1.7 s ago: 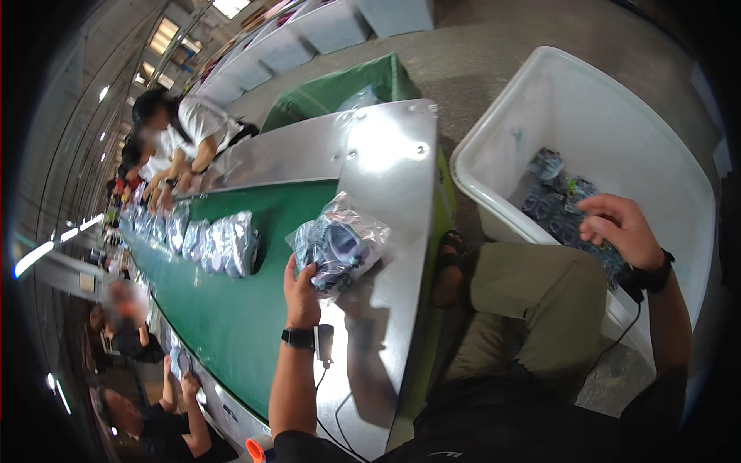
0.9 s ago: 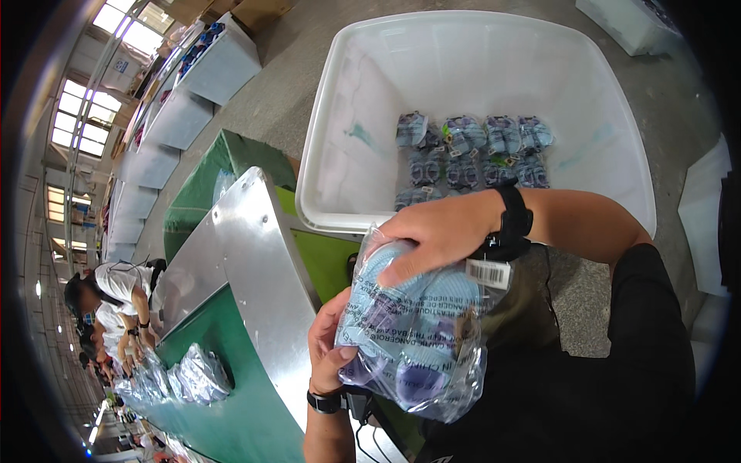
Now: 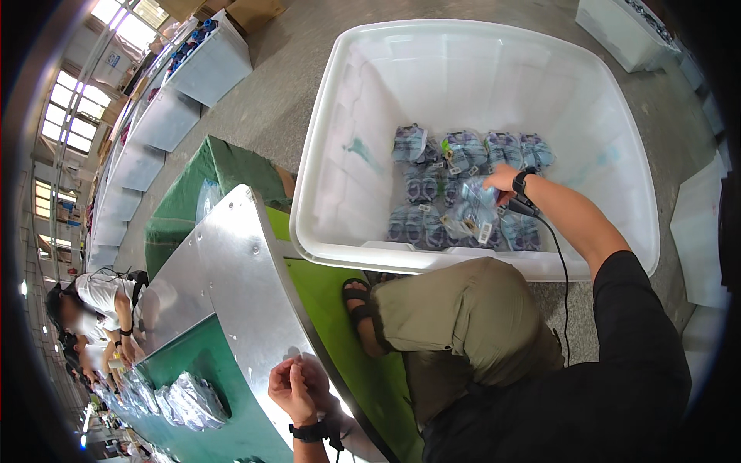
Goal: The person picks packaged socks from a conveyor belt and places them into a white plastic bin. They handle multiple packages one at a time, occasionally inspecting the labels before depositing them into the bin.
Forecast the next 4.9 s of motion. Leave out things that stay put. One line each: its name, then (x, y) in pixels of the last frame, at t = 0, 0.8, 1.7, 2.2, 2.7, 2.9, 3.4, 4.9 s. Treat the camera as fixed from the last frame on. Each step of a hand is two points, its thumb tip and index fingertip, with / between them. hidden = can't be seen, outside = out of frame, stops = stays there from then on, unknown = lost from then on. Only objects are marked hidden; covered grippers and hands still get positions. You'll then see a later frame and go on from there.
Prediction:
bagged blue and purple footwear: hidden outside outside outside (241, 448) (249, 416) (305, 373) (469, 172)
left hand: (293, 365)/(292, 363) (291, 370)/(292, 364) outside outside outside/(217, 457) (228, 457)/(229, 438) (266, 424)/(275, 397) (283, 393)/(284, 381)
right hand: (484, 186)/(494, 190) (466, 173)/(468, 173) (506, 156)/(499, 154) (509, 162)/(498, 157) (487, 175)/(469, 162) (436, 246)/(409, 229) (354, 302)/(345, 287) (505, 149)/(501, 157)

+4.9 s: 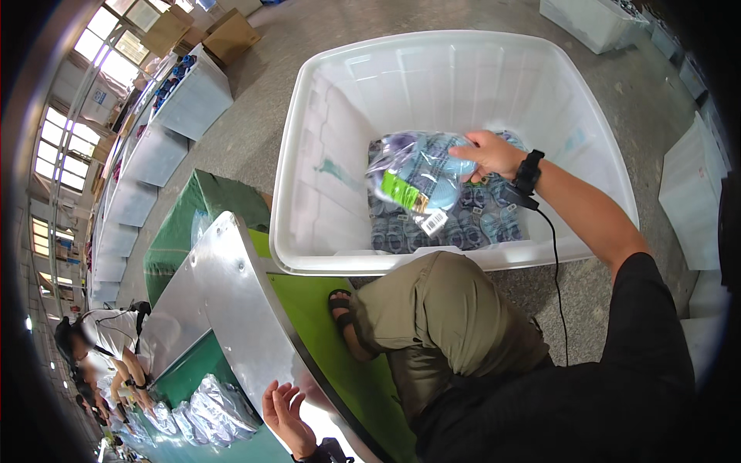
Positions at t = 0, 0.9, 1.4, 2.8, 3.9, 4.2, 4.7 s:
bagged blue and purple footwear: (421, 176) (424, 191) stops
bagged blue and purple footwear: (226, 411) (226, 411) (226, 411) (245, 401) (452, 402) (477, 365) (481, 166)
left hand: (274, 394)/(275, 384) (272, 406)/(277, 397) (221, 426)/(216, 428) (267, 425)/(225, 428) (394, 418)/(378, 347) (404, 395)/(383, 319) (293, 399)/(290, 384)
right hand: (452, 150)/(453, 158) (463, 168)/(471, 172) (501, 157)/(499, 164) (470, 159)/(461, 159) (406, 327)/(405, 331) (465, 305)/(442, 286) (508, 150)/(506, 152)

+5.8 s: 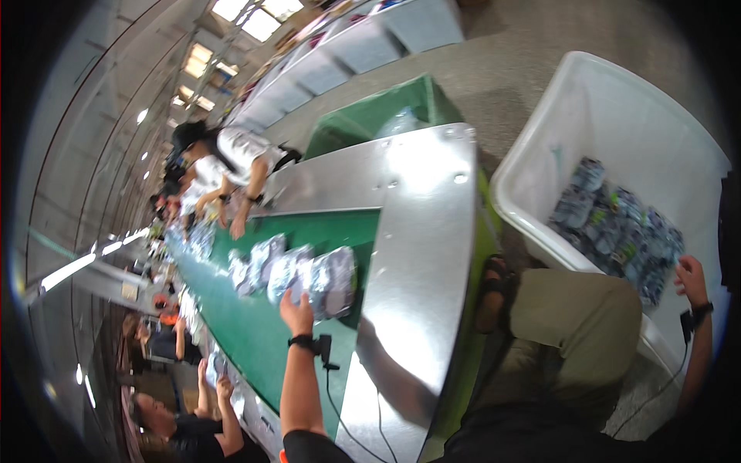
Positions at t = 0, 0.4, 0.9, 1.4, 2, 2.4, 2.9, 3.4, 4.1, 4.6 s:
bagged blue and purple footwear: (329, 282) (339, 274) (382, 319) (409, 296) (581, 381) (676, 289) (661, 309) (670, 278) hidden hidden
bagged blue and purple footwear: (289, 274) (289, 274) (289, 274) (289, 274) (289, 274) (289, 274) (289, 274) (289, 274) (289, 274) (332, 276)
left hand: (302, 294)/(288, 290) (327, 287)/(329, 290) (353, 340)/(338, 320) (374, 322)/(358, 290) (529, 384)/(540, 296) (497, 317)/(498, 285) (411, 326)/(410, 313) (389, 324)/(385, 312) (296, 288)/(289, 293) (334, 311)/(313, 298)
right hand: (679, 267)/(680, 259) (675, 265)/(675, 251) (665, 257)/(662, 239) (640, 271)/(635, 245) (604, 319)/(582, 310) (719, 260)/(710, 257) (686, 307)/(685, 314) (692, 300)/(690, 307) (689, 279)/(687, 269) (676, 266)/(672, 255)

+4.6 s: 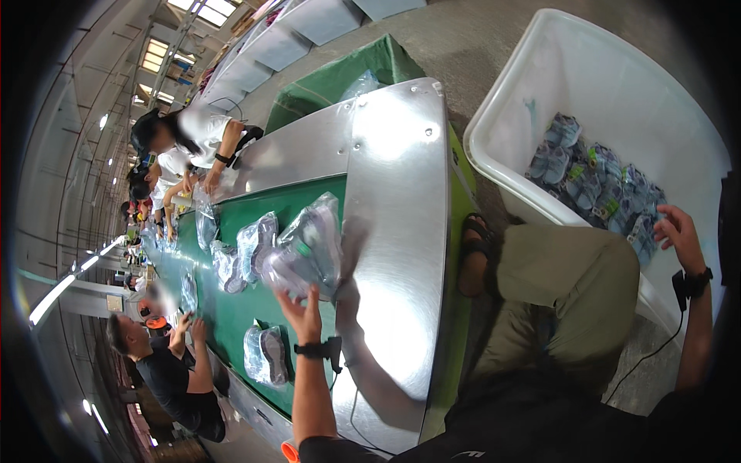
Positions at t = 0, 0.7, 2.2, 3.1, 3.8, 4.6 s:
bagged blue and purple footwear: (304, 251) (432, 278) (658, 266) hidden hidden hidden
bagged blue and purple footwear: (266, 354) (266, 354) (266, 354) (266, 354) (287, 365) (354, 344)
left hand: (312, 289)/(288, 278) (391, 302)/(372, 261) (356, 290)/(349, 273) (274, 350)/(262, 352) (297, 356)/(283, 351) (361, 334)/(325, 318)
right hand: (665, 221)/(661, 210) (636, 233)/(625, 214) (676, 290)/(675, 298) (666, 208)/(659, 188) (653, 199)/(642, 178) (654, 227)/(642, 201)

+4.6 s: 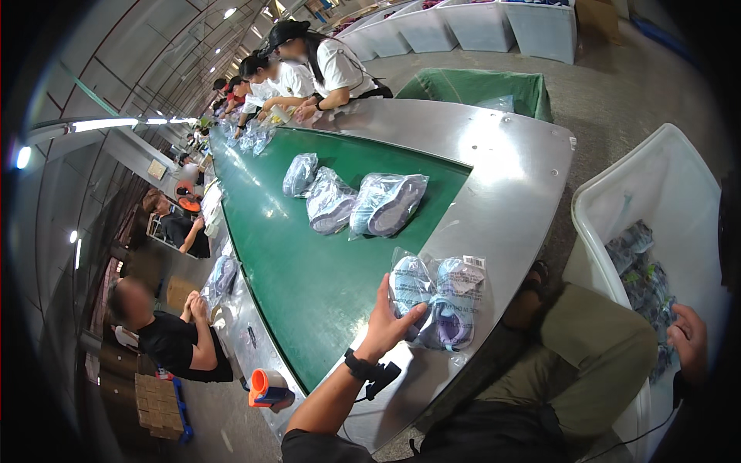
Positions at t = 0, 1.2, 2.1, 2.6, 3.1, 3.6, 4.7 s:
bagged blue and purple footwear: (438, 301) (664, 345) (642, 364) hidden hidden hidden hidden
bagged blue and purple footwear: (388, 205) (388, 205) (388, 205) (388, 205) (417, 215) (436, 275) (649, 365)
left hand: (419, 304)/(390, 275) (560, 299)/(557, 267) (425, 281)/(421, 269) (376, 228)/(361, 213) (398, 232)/(385, 215) (398, 290)/(394, 278) (561, 364)/(566, 306)
right hand: (677, 333)/(678, 308) (697, 307)/(692, 286) (656, 386)/(653, 395) (680, 357)/(678, 353) (685, 329)/(684, 322) (687, 302)/(686, 289) (637, 342)/(628, 313)

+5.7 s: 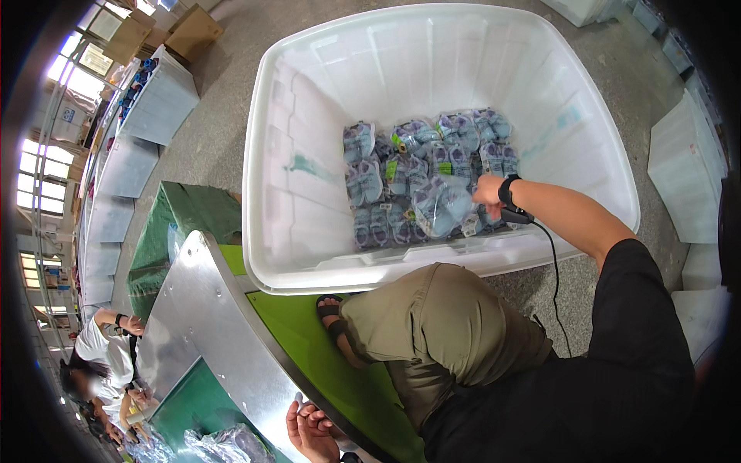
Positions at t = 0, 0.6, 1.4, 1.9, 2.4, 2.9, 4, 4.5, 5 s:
bagged blue and purple footwear: (237, 447) (237, 447) (259, 437) (309, 434) (299, 400) (399, 412) (397, 197) hidden hidden
left hand: (300, 417)/(295, 399) (283, 428)/(271, 422) (260, 447)/(253, 447) outside (293, 438)/(274, 424) (346, 456)/(331, 420) (298, 412)/(299, 408) (307, 407)/(302, 400) (245, 436)/(229, 437)
right hand: (475, 201)/(488, 206) (458, 155)/(451, 163) (428, 173)/(418, 182) (379, 261)/(361, 259) (363, 330)/(347, 320) (343, 382)/(337, 343) (416, 187)/(417, 190) (416, 192)/(412, 194) (459, 169)/(446, 162)

